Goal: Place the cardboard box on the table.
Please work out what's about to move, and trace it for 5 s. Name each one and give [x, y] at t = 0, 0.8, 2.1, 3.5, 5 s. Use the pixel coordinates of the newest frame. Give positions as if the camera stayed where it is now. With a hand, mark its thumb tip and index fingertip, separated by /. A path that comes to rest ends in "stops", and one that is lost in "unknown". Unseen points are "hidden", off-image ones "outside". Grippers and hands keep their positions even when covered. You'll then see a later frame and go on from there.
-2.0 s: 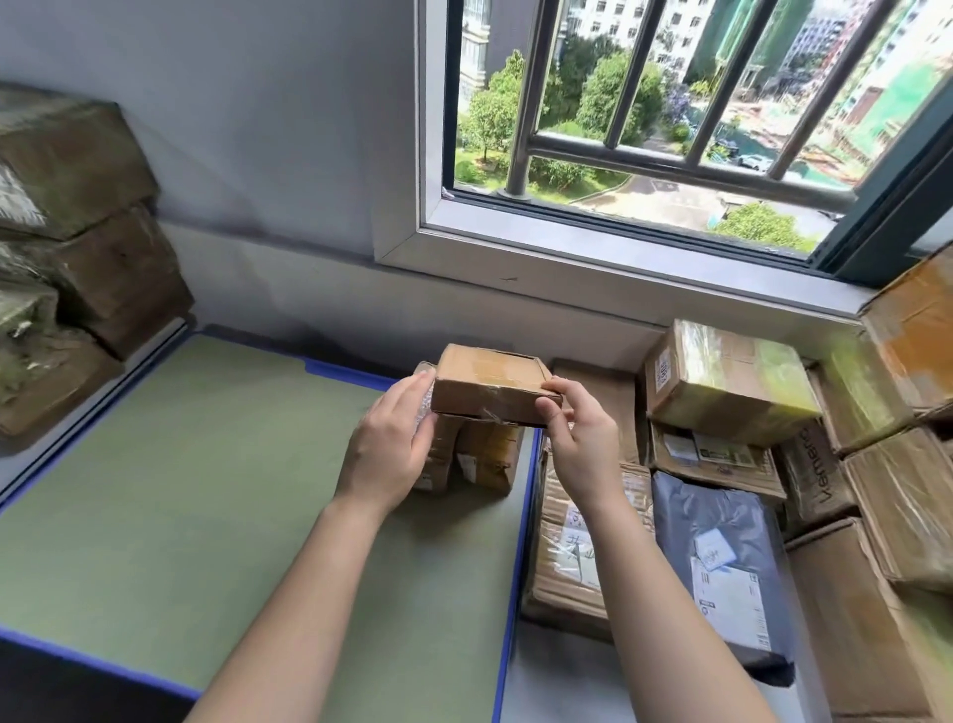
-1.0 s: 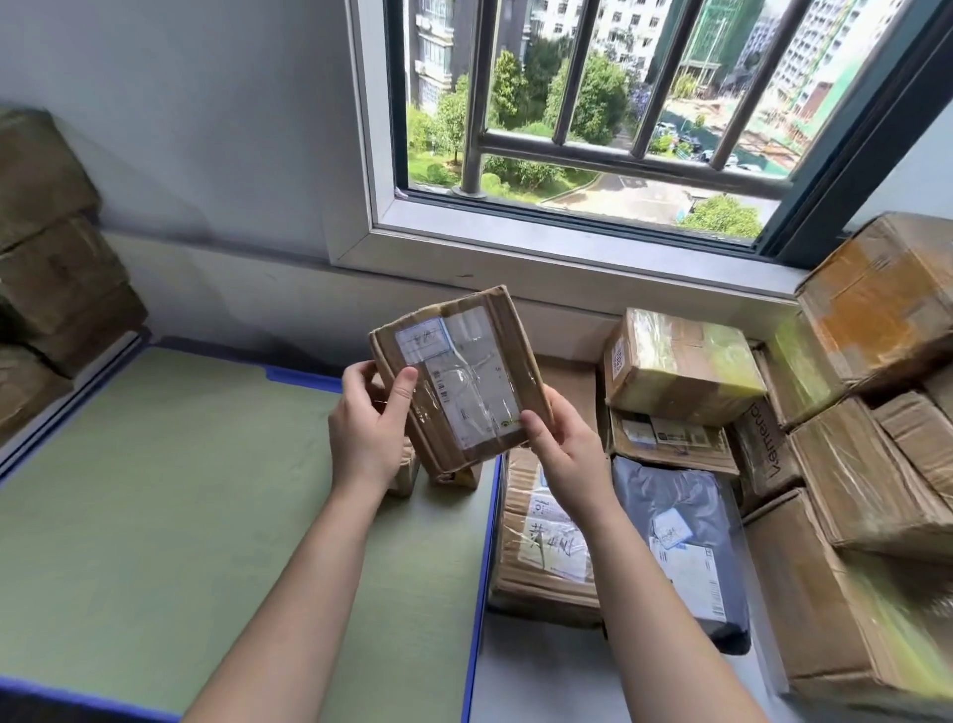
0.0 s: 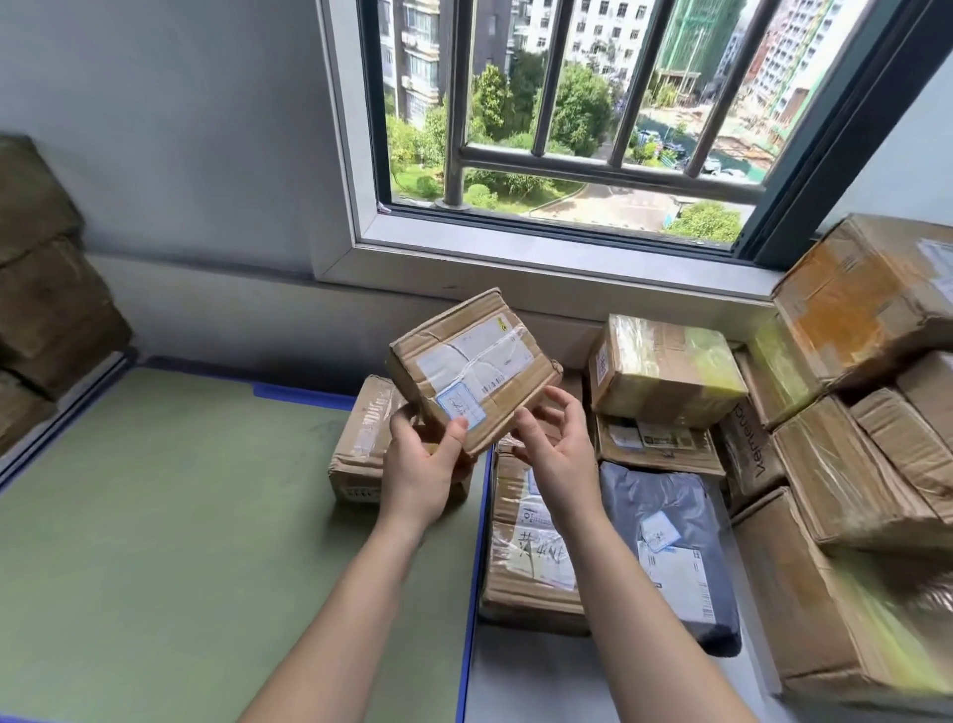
flat cardboard box with white label: [474, 373] [505, 395] [944, 231] [924, 230] [924, 230]
small yellow-taped cardboard box: [460, 480] [460, 480] [460, 480] [460, 480] [442, 440]
left hand: [467, 422]/[432, 410] [458, 411]/[466, 433] [658, 516]/[648, 517] [647, 502]/[634, 486] [371, 473]/[372, 472]
right hand: [512, 408]/[535, 389] [567, 417]/[585, 389] outside outside [441, 460]/[458, 442]

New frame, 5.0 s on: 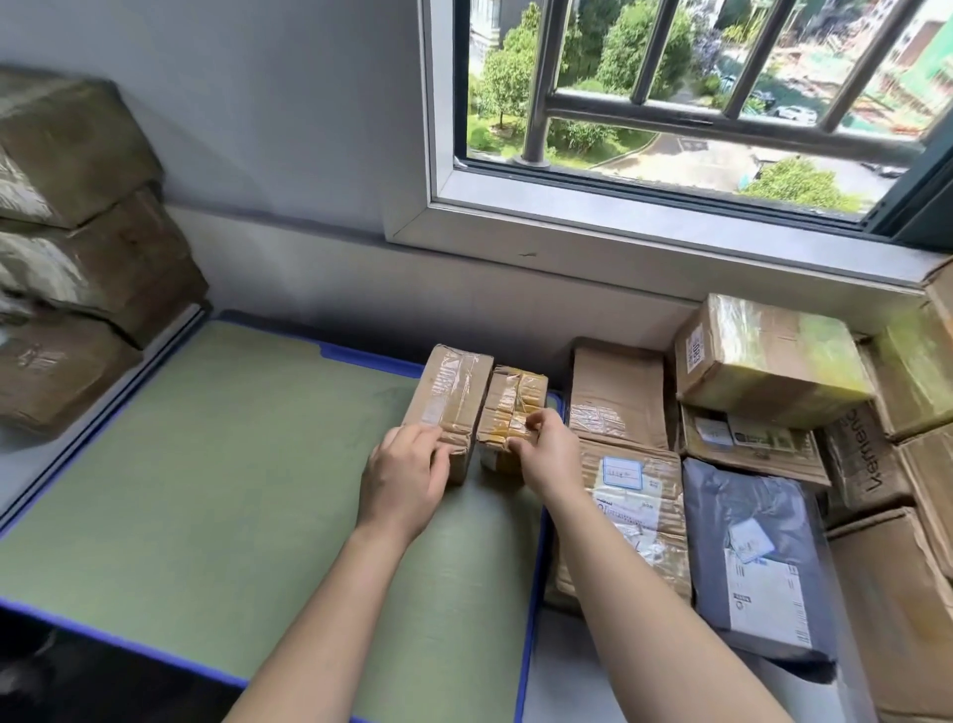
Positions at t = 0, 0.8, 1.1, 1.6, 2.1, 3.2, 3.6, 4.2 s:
small yellow-taped cardboard box: [511, 417] [543, 395] [560, 404] [570, 416] [637, 422] [801, 457] stops
left hand: [444, 450]/[442, 447] [521, 423]/[508, 428] [546, 430]/[526, 434] [544, 404]/[532, 399] [615, 424]/[604, 401] [642, 519]/[636, 512] [630, 523]/[631, 516] [468, 489]/[463, 492]
right hand: [510, 439]/[528, 422] [580, 423]/[569, 414] [584, 438]/[585, 417] [602, 452]/[589, 431] [678, 441]/[672, 438] [843, 492]/[827, 488] [854, 488]/[879, 451] [570, 443]/[573, 429]

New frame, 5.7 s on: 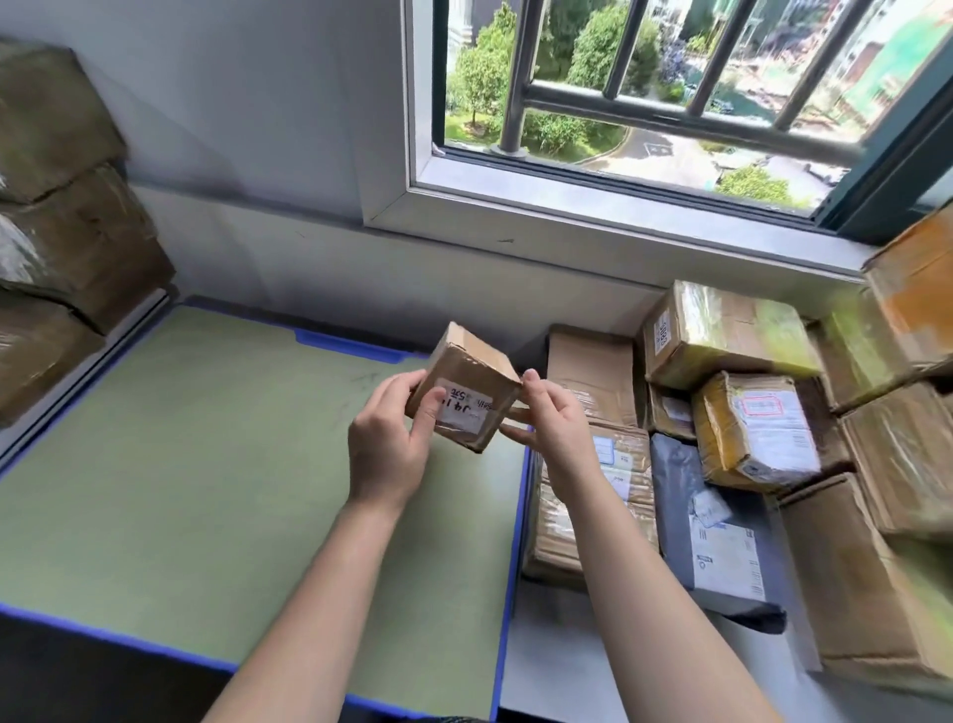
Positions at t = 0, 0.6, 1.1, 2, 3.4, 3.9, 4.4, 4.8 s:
oblong cardboard box with barcode label: [468, 388] [514, 422] [523, 432] [544, 476] [568, 389] [638, 421] [911, 686] outside
left hand: [437, 389]/[427, 378] [455, 367]/[465, 394] [519, 398]/[470, 376] [506, 380]/[505, 362] [506, 395]/[526, 427] [621, 484]/[585, 491] outside outside
right hand: [523, 376]/[505, 393] [551, 394]/[551, 393] [565, 374]/[564, 409] [555, 414]/[551, 418] [585, 408]/[592, 384] [683, 456]/[660, 422] outside outside

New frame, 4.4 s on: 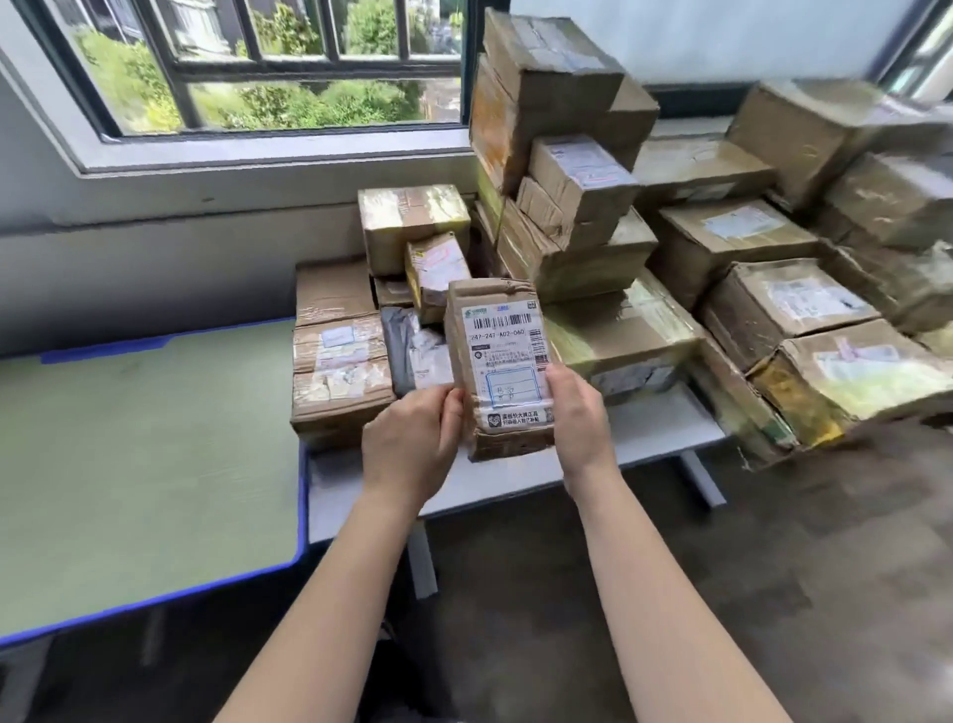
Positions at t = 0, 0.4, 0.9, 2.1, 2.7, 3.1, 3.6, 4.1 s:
oblong cardboard box with barcode label: [502, 367] [722, 441] [927, 330] outside outside outside outside outside
left hand: [455, 394]/[451, 406] [662, 462]/[638, 462] [836, 339]/[805, 347] [924, 300]/[895, 291] [902, 299]/[876, 282] [900, 305]/[877, 285] [901, 302]/[879, 281] [900, 288]/[879, 269]
right hand: [548, 362]/[520, 357] [782, 447]/[744, 441] outside/[952, 336] outside outside outside outside outside

